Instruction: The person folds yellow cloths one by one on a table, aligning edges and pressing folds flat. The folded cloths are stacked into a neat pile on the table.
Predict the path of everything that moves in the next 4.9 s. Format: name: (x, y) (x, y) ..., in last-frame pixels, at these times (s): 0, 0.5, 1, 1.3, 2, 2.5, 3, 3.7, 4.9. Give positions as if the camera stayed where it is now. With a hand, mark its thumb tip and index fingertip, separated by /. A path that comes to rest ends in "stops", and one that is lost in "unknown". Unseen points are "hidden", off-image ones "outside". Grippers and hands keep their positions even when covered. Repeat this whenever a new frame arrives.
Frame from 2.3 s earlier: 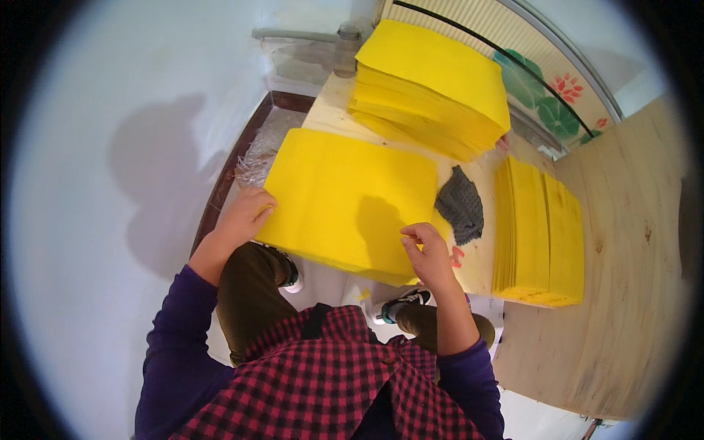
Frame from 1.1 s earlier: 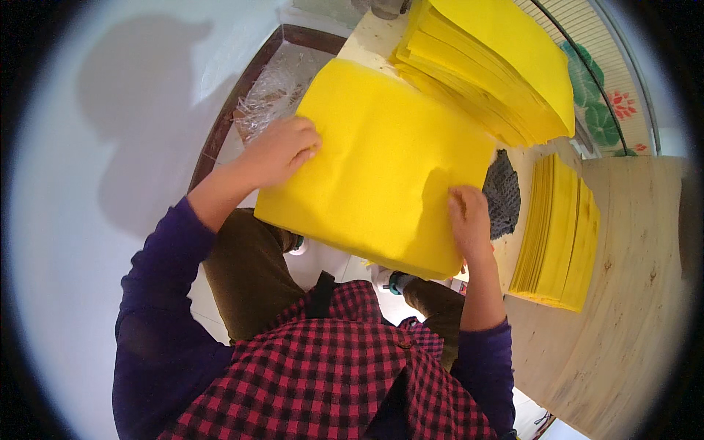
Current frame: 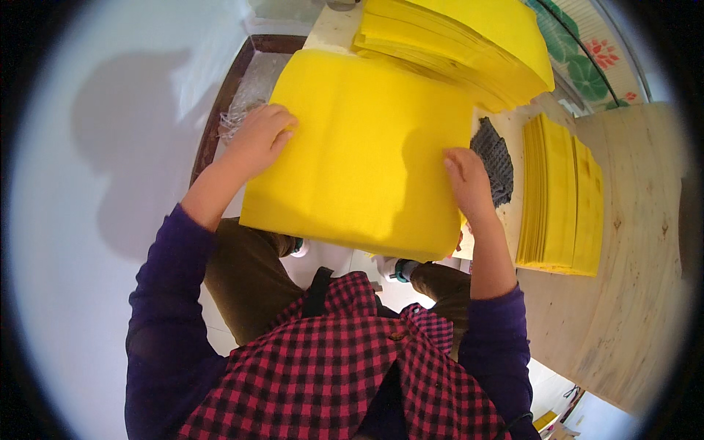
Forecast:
left hand: (286, 135)/(291, 126) (284, 146)/(289, 137) (288, 188)/(302, 165) (297, 193)/(308, 173) (293, 188)/(303, 174) (299, 195)/(309, 175) (417, 248)/(433, 218) (419, 245)/(432, 212) (420, 241)/(431, 210)
right hand: (447, 163)/(446, 155) (444, 171)/(445, 159) (469, 247)/(472, 233) (490, 294)/(492, 286) (484, 301)/(487, 295) (482, 300)/(485, 295) (482, 301)/(485, 297) (441, 260)/(438, 254) (441, 235)/(433, 236)

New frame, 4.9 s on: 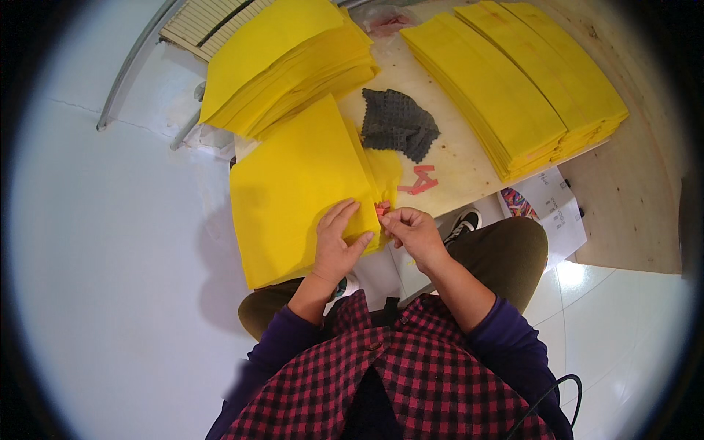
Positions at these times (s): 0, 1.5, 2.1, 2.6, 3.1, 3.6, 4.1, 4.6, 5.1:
small red paper strip: hidden hidden (375, 202) (370, 202) (360, 203) (404, 184) (410, 182) stops
right hand: (383, 218)/(381, 222) (387, 194)/(387, 197) (376, 194)/(381, 197) (369, 195)/(374, 202) (365, 193)/(369, 201) (406, 174)/(406, 177) (415, 169)/(417, 176) stops

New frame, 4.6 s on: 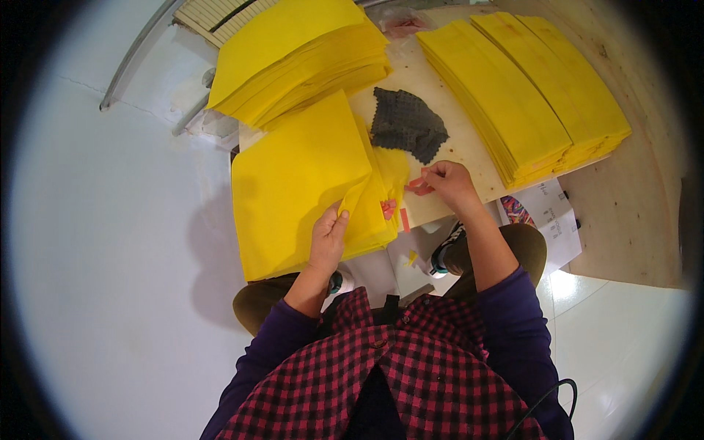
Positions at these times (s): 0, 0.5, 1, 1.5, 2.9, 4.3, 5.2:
yellow cloth: (301, 183) (302, 183) (302, 184) (302, 186) (293, 183) (295, 177) (284, 177)
left hand: (346, 212)/(351, 200) (346, 211)/(350, 201) (345, 212)/(349, 202) (348, 212)/(354, 202) (263, 256)/(250, 236) (258, 223)/(258, 226) (259, 222)/(255, 229)
right hand: (421, 169)/(424, 178) (420, 171)/(421, 178) (423, 171)/(423, 176) (416, 175)/(413, 166) (377, 181)/(371, 170) (385, 155)/(393, 157) (349, 169)/(346, 141)

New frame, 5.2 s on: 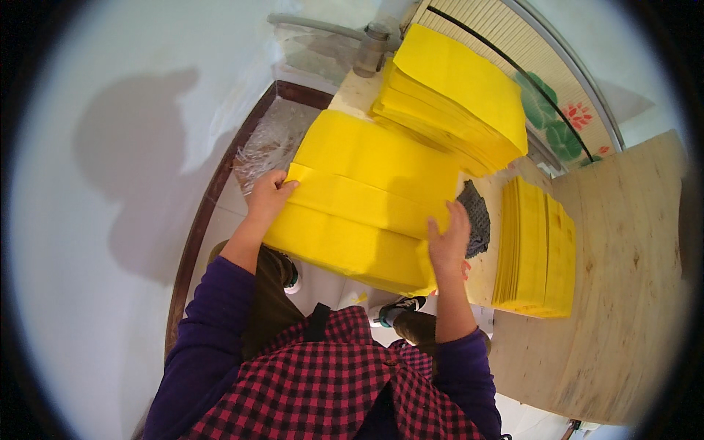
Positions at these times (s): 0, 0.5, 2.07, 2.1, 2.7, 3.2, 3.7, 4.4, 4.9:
left hand: (294, 183)/(281, 185) (293, 184)/(281, 187) (342, 208)/(333, 175) (336, 204)/(324, 171) (316, 198)/(301, 165) (319, 195)/(303, 165) (300, 209)/(299, 194) (285, 187)/(287, 185) (287, 188)/(288, 180)
right hand: (427, 221)/(445, 204) (317, 222)/(343, 189) (393, 236)/(428, 224) (393, 236)/(428, 224) (308, 199)/(335, 173) (411, 221)/(439, 208) (414, 250)/(420, 240) (449, 244)/(432, 242) (444, 232)/(434, 236)

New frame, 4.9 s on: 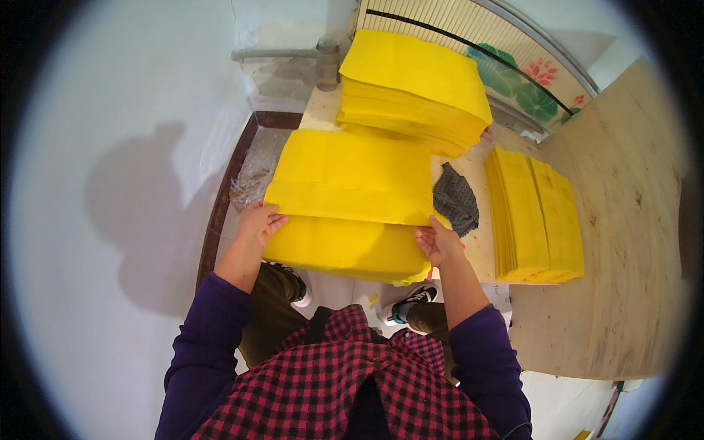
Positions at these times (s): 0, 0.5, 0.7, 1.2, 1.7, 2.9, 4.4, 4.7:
yellow cloth: (352, 178) (347, 198) (349, 200) (348, 203) (350, 203) (343, 212) stops
left hand: (275, 206)/(275, 199) (267, 222)/(269, 215) (265, 221)/(268, 217) (277, 181)/(280, 182) (286, 165)/(288, 162) (270, 193)/(271, 187) (353, 242)/(359, 202) (353, 243)/(361, 203)
right hand: (431, 217)/(422, 224) (429, 239)/(424, 243) (430, 234)/(424, 241) (428, 202)/(426, 206) (423, 183)/(424, 183) (426, 211)/(426, 208) (418, 219)/(419, 211) (417, 221)/(417, 213)

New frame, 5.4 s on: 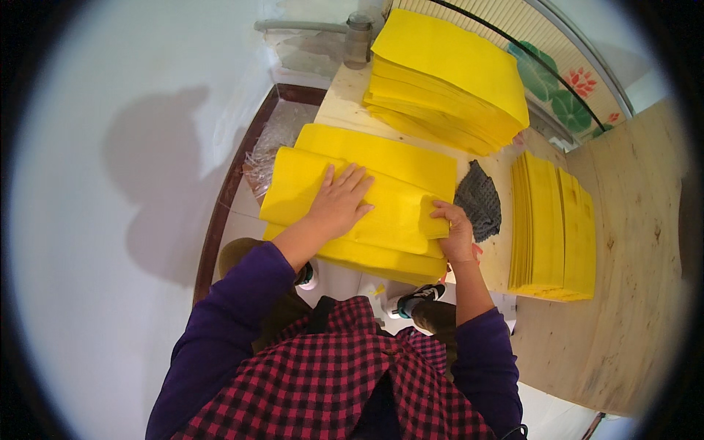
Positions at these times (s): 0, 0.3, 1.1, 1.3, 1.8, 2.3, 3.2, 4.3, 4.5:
left hand: (369, 207)/(369, 177) (366, 209)/(368, 180) (369, 211)/(369, 182) (370, 211)/(369, 183) (349, 188)/(342, 161) (346, 198)/(339, 169) (347, 199)/(336, 171) (272, 198)/(274, 201) (271, 194)/(276, 199)
right hand: (431, 225)/(434, 214) (442, 228)/(436, 215) (416, 208)/(426, 186) (394, 203)/(404, 178) (391, 205)/(404, 181) (390, 208)/(403, 183) (379, 209)/(393, 180) (374, 209)/(391, 182) unknown

